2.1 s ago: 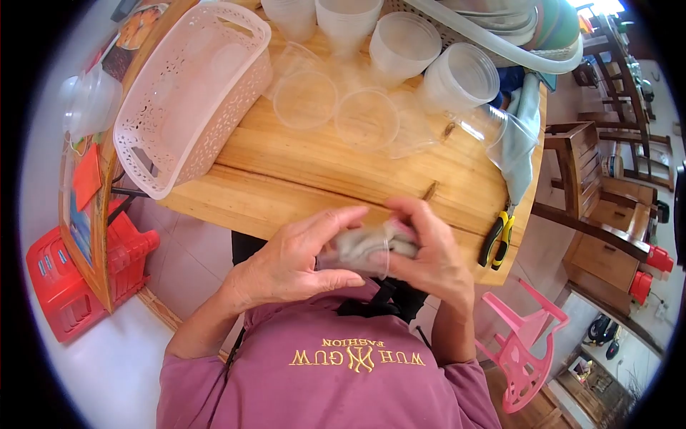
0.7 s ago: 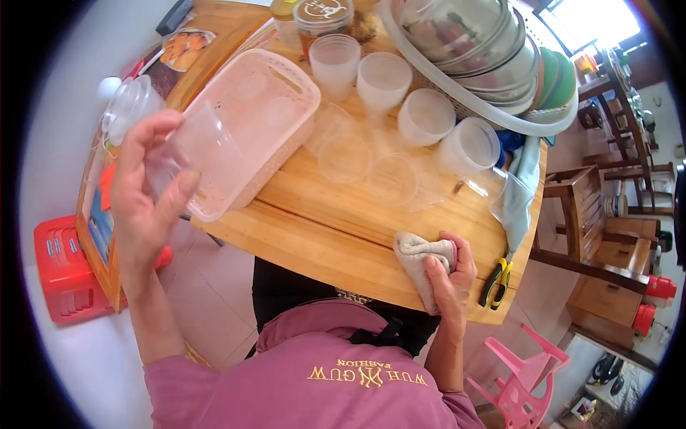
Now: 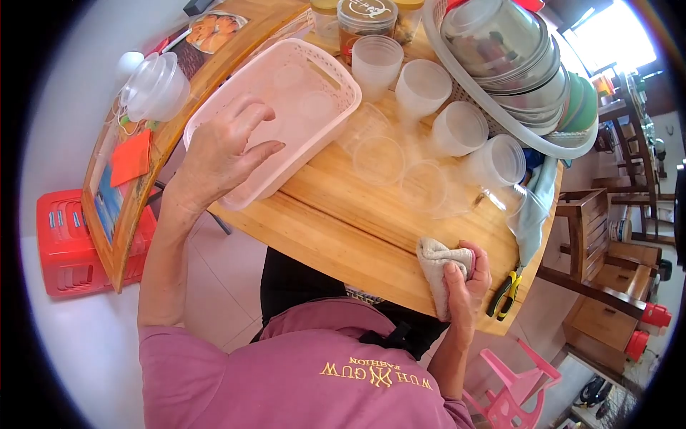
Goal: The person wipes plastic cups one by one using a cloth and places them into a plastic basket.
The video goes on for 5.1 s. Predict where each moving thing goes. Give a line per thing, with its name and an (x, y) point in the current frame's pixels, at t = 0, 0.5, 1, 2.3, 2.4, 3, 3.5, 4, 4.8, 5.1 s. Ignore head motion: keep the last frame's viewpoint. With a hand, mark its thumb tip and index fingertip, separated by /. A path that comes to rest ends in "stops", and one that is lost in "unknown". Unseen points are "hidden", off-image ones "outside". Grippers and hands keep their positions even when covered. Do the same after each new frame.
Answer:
beige cloth: (441, 268) (442, 267) (443, 267) (444, 268) (444, 268) (447, 285) (416, 295) (398, 294) (464, 269) (411, 296)
clear plastic cup: (247, 134) (244, 153) (259, 136) (275, 131) stops
clear plastic cup: (378, 162) (378, 162) (378, 162) (370, 160) (366, 162) (363, 242) (391, 266) (374, 290) (382, 293) (384, 287)
left hand: (270, 145)/(265, 118) (249, 175)/(245, 133) (270, 159)/(262, 122) (356, 194)/(362, 179) (354, 195)/(357, 183) (355, 254)/(341, 233) (390, 283)/(396, 218) (394, 330)/(412, 239) (393, 327)/(407, 258) (409, 330)/(427, 276)
right hand: (447, 264)/(460, 246) (449, 264)/(461, 245) (450, 264)/(463, 244) (450, 264)/(464, 247) (450, 266)/(464, 248) (450, 291)/(475, 264) (411, 297)/(441, 266) (410, 308)/(418, 282) (459, 270)/(481, 254) (413, 296)/(437, 265)

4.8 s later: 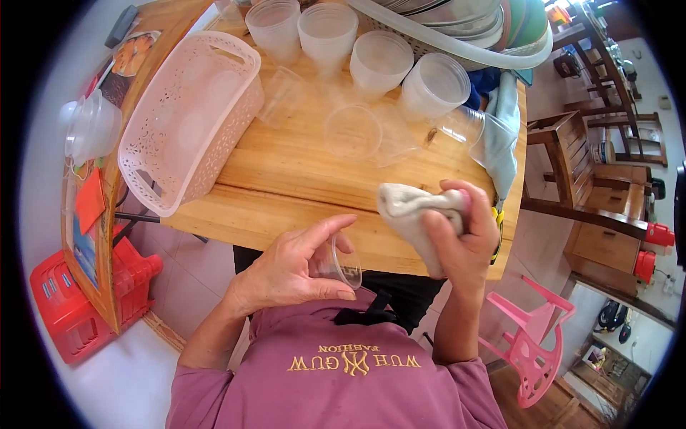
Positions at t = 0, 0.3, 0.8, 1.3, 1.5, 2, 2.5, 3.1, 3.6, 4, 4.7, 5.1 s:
beige cloth: (420, 214) (357, 261) (423, 233) (388, 235) (379, 242) (384, 243) (397, 226) (426, 235) (439, 232) (411, 221) (381, 263) (378, 266)
clear plastic cup: (334, 263) (329, 256) (317, 242) (332, 244) (326, 244) (336, 260) (367, 278) (368, 240) (373, 260) (372, 251) (336, 225) (336, 236)
left hand: (354, 299)/(352, 217) (374, 299)/(379, 233) (300, 264)/(327, 185) (283, 221)/(346, 182) (274, 216)/(340, 171) (282, 208)/(352, 211) (321, 262)/(357, 215) (327, 266)/(337, 182) (362, 304)/(361, 230) (367, 303)/(356, 227) (353, 272)/(333, 193) (349, 270)/(337, 197)
right hand: (413, 218)/(437, 193) (361, 260)/(380, 217) (436, 236)/(447, 200) (392, 233)/(414, 198) (378, 243)/(393, 204) (390, 240)/(405, 201) (407, 223)/(416, 194) (448, 220)/(442, 195) (470, 213)/(455, 190) (427, 220)/(422, 199) (386, 263)/(401, 224) (380, 262)/(392, 226)

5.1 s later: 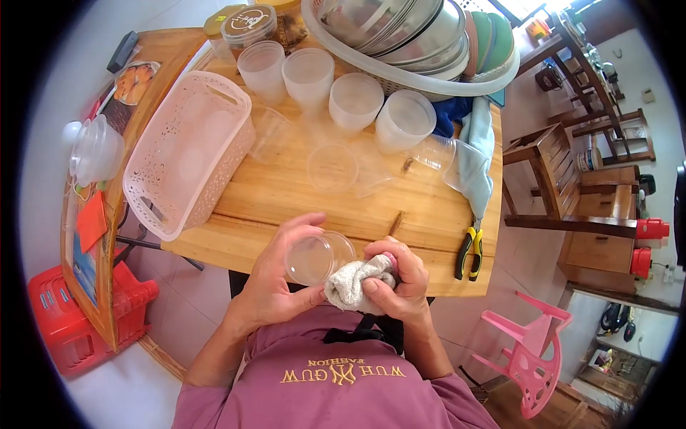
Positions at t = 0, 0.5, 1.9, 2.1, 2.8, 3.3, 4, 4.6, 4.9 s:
beige cloth: (357, 284) (372, 264) (367, 259) (367, 259) (367, 259) (365, 259) (380, 257) (356, 245) (383, 247)
clear plastic cup: (319, 258) (279, 240) (151, 198) (157, 193) (156, 193) (160, 192) stops
clear plastic cup: (332, 167) (332, 167) (332, 167) (332, 167) (332, 167) (332, 167) (305, 181) (311, 251) (306, 258)
left hand: (331, 288)/(318, 225) (298, 270)/(265, 209) (152, 197)/(126, 169) (172, 192)/(150, 158) (158, 190)/(145, 163) (169, 211)/(161, 184) (304, 212)/(290, 204) (293, 251)/(305, 194) (317, 289)/(309, 204)
right hand: (359, 281)/(368, 249) (380, 256)/(383, 236) (376, 251)/(379, 233) (377, 251)/(380, 233) (374, 251)/(378, 232) (372, 251)/(378, 233) (394, 243)/(393, 227) (360, 245)/(377, 213) (382, 249)/(397, 214)

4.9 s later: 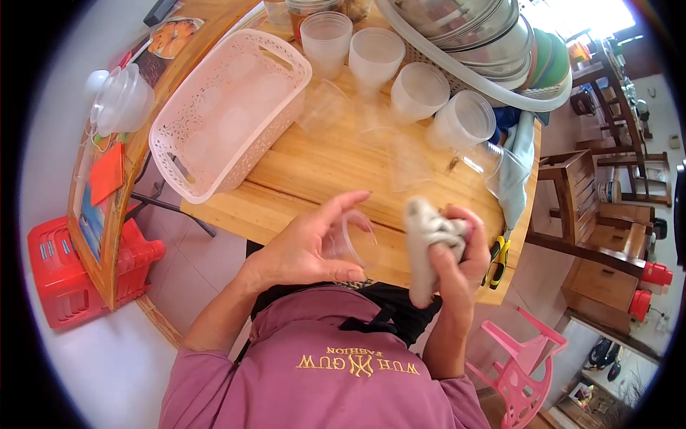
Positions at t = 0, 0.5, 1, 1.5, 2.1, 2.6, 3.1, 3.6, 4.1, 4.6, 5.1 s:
beige cloth: (429, 242) (369, 267) (446, 234) (373, 257) (411, 250) (424, 243) stops
clear plastic cup: (348, 241) (346, 271) (344, 232) (344, 209) (353, 234) (328, 215) (315, 220) (302, 205) (194, 81) (206, 56) (229, 47)
left hand: (363, 277)/(360, 186) (375, 303)/(386, 264) (348, 261)/(358, 189) (328, 208)/(336, 165) (353, 257)/(358, 183) (346, 250)/(321, 168) (330, 236)/(324, 161) (300, 227)/(310, 132) (221, 101)/(196, 33) (224, 66)/(208, 38) (233, 57)/(224, 27)
right hand: (428, 243)/(447, 211) (362, 275)/(374, 228) (452, 233)/(481, 205) (366, 268)/(397, 226) (405, 248)/(427, 221) (428, 237)/(444, 218) stops

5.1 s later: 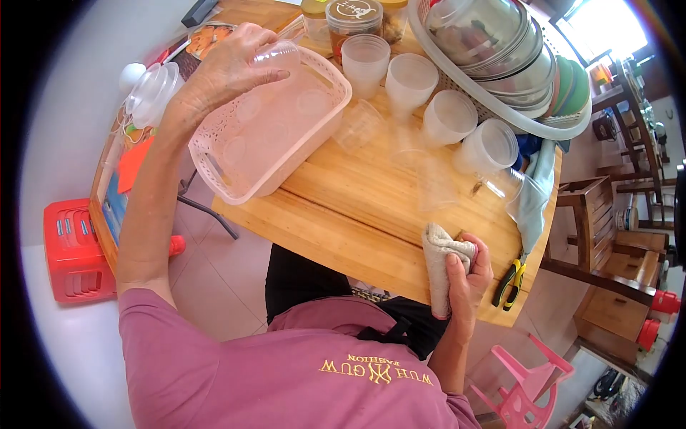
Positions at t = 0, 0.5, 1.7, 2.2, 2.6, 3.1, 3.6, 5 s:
beige cloth: (443, 260) (442, 259) (447, 260) (453, 251) (454, 239) (455, 241) (459, 264) (452, 273)
clear plastic cup: (274, 60) (274, 64) (286, 76) stops
clear plastic cup: (437, 183) (437, 183) (437, 183) (443, 194) (443, 211) (444, 209) (455, 235) (422, 214)
left hand: (278, 70)/(269, 40) (275, 68)/(263, 42) (410, 220)/(414, 197) (431, 220)/(422, 219) (439, 246)/(427, 248) (424, 236)/(413, 240) (417, 232)/(413, 248) (399, 225)/(387, 231)
right hand: (449, 256)/(461, 239) (448, 256)/(462, 238) (455, 256)/(467, 239) (463, 246)/(479, 232) (456, 242)/(483, 219) (457, 245)/(483, 228) (465, 278)/(495, 261) (454, 280)/(470, 256)

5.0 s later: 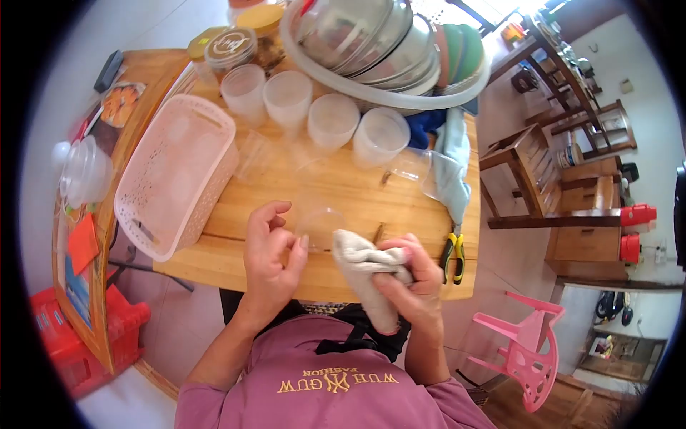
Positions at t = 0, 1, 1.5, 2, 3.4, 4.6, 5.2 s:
beige cloth: (369, 270) (373, 258) (353, 247) (348, 252) stops
clear plastic cup: (322, 223) (337, 232) (312, 231) (300, 231) (245, 228) (152, 168) (152, 168)
left hand: (304, 240)/(295, 248) (313, 264)/(309, 267) (311, 261)/(292, 265) (280, 242)/(280, 240) (252, 255)/(210, 206) (140, 151)/(123, 134) (260, 211)/(240, 176)
right hand: (373, 276)/(381, 249) (369, 244)/(375, 233) (356, 240)/(362, 229) (349, 246)/(358, 233) stops

